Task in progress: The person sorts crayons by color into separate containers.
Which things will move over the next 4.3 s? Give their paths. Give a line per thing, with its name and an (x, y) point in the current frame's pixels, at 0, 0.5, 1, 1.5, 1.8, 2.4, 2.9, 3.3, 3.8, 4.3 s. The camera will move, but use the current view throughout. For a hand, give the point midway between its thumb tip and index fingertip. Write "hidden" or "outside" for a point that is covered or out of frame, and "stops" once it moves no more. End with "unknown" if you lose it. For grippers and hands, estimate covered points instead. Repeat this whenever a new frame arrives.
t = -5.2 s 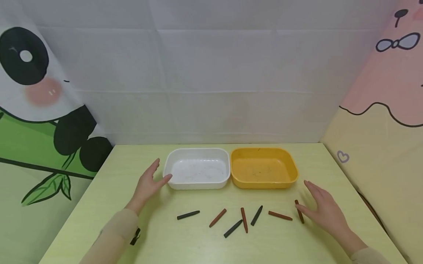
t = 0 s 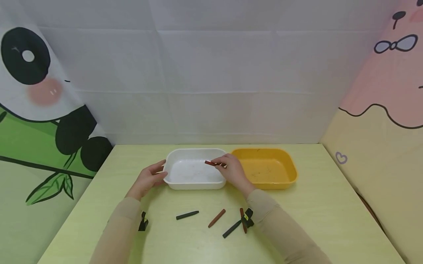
brown crayon: (215, 164) (210, 165) (210, 172) stops
right hand: (208, 164) (203, 165) (203, 162) (207, 170) (217, 181) (247, 191) (266, 202) (272, 208) (268, 212) (268, 211)

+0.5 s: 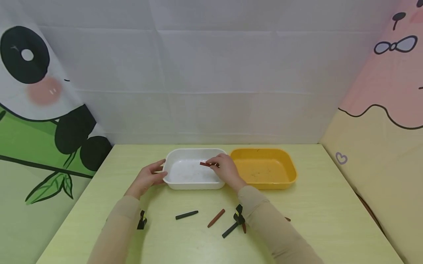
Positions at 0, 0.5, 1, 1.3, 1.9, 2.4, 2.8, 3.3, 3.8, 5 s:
brown crayon: (288, 219) (288, 219) (288, 219) (288, 219) (288, 219) (288, 219) (288, 219) (288, 219) (284, 215) (269, 196)
right hand: (203, 165) (203, 162) (206, 170) (217, 181) (247, 191) (265, 202) (272, 208) (268, 212) (268, 211) (253, 192)

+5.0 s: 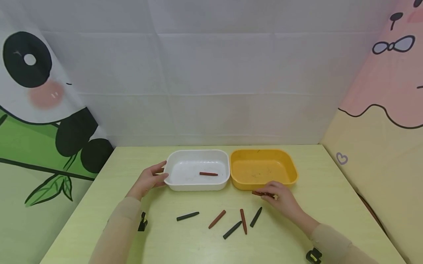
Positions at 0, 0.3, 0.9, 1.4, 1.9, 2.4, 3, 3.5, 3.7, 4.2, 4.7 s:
brown crayon: (264, 194) (255, 192) (239, 184) (227, 178) (220, 172) (217, 164) (208, 171) (205, 174) (205, 173) (200, 185) (200, 185)
left hand: (162, 168) (162, 168) (162, 168) (163, 167) (163, 167) (162, 167) (158, 172) stops
right hand: (253, 193) (244, 191) (228, 184) (217, 178) (209, 172) (206, 165) (199, 169) (198, 171) (198, 170) (196, 166) (198, 167)

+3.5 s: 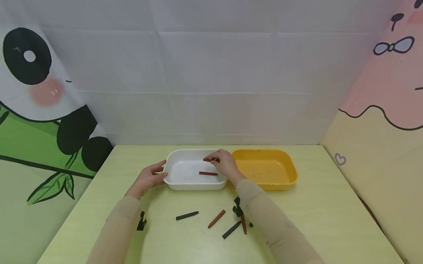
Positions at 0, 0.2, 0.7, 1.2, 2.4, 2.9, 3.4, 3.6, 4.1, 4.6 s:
brown crayon: (211, 160) (211, 159) (207, 172) stops
right hand: (203, 160) (202, 159) (201, 156) (202, 155) (218, 197) (226, 220) (228, 223) stops

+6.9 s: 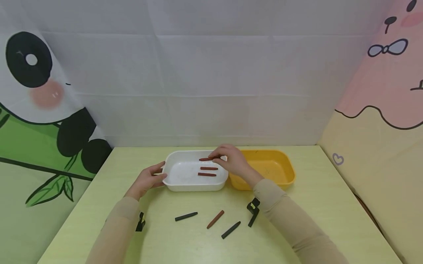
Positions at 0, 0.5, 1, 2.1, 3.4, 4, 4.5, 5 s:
brown crayon: (210, 159) (204, 158) (199, 158) (203, 179) stops
right hand: (205, 159) (200, 159) (195, 159) (197, 168) (205, 201) (208, 210) (208, 214) (207, 216)

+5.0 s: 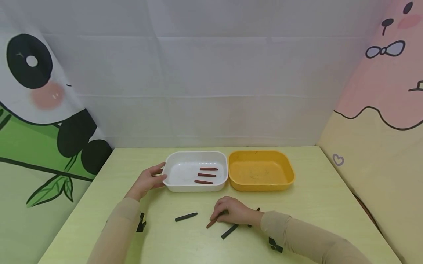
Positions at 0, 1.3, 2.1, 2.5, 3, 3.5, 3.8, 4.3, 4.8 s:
brown crayon: (216, 219) (212, 202) (209, 179) (208, 172) (205, 166) (206, 162) (206, 161) (206, 173) (206, 173)
right hand: (208, 219) (205, 202) (202, 180) (201, 172) (199, 166) (199, 162) (200, 162) (201, 162) (208, 161)

